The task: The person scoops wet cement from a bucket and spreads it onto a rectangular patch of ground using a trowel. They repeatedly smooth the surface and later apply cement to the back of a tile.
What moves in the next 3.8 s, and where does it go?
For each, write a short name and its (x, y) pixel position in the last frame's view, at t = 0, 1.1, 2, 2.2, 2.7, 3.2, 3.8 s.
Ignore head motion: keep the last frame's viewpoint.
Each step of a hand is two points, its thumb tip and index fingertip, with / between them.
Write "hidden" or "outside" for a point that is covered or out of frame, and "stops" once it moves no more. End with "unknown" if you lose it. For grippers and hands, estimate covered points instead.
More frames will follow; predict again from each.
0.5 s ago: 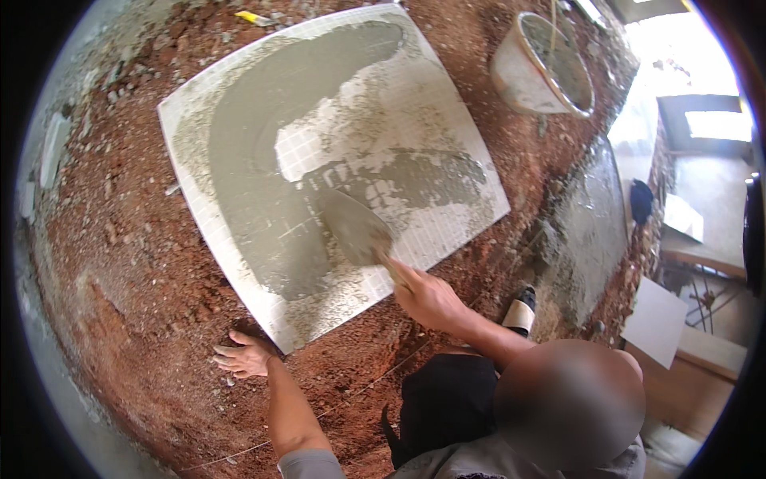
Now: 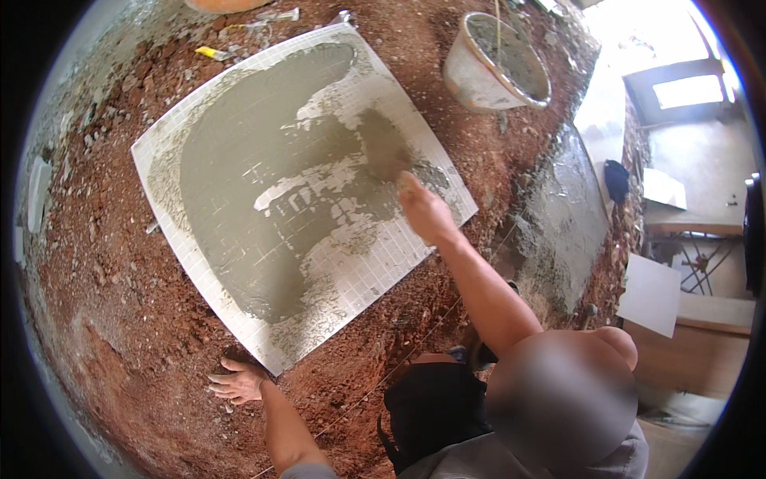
wooden-handled trowel: (390, 156) (247, 131) (336, 316) (347, 293) (398, 157) (425, 158) (430, 236)
right hand: (400, 196)/(404, 175) (252, 136)/(255, 137) (377, 309)/(362, 291) (394, 323)/(378, 299) (425, 195)/(422, 170) (440, 174)/(437, 170) (449, 272)/(447, 260)

